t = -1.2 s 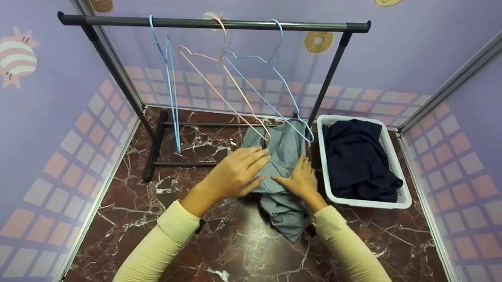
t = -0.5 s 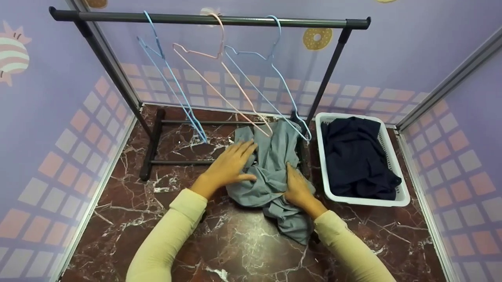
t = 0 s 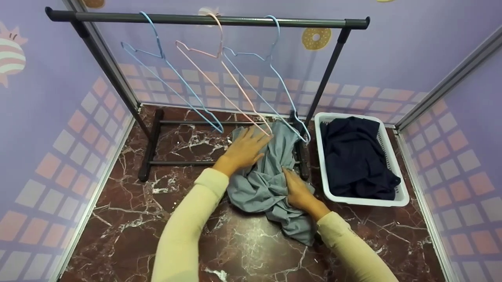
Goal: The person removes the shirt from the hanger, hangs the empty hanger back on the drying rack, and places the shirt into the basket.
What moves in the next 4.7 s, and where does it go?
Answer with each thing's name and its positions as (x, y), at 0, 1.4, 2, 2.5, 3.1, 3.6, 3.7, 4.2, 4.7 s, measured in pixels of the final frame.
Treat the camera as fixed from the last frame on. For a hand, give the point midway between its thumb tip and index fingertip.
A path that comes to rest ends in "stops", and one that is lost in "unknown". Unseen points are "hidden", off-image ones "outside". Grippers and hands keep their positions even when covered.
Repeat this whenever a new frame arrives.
grey shirt: (268, 180) (265, 190) (263, 191) (261, 193) (264, 185) (270, 177) (272, 176) (287, 173) (334, 163)
left hand: (266, 141) (257, 173) (247, 184) (245, 175) (244, 164) (258, 155) (260, 155) (276, 155) (325, 154)
right hand: (285, 178) (288, 180) (285, 181) (283, 188) (283, 171) (285, 157) (285, 157) (301, 156) (355, 154)

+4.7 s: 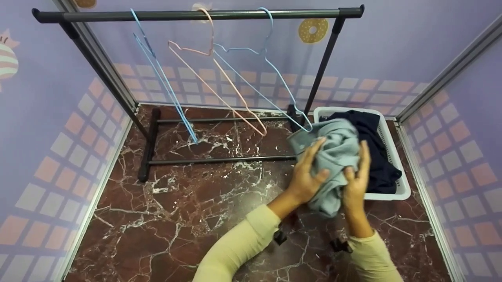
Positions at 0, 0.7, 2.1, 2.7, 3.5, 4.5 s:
grey shirt: (333, 159) (378, 133) (355, 149) (357, 150) (357, 150) (351, 151)
left hand: (323, 150) (364, 119) (271, 145) (238, 152) stops
right hand: (354, 148) (401, 115) (334, 143) (327, 151) (337, 137) (359, 144)

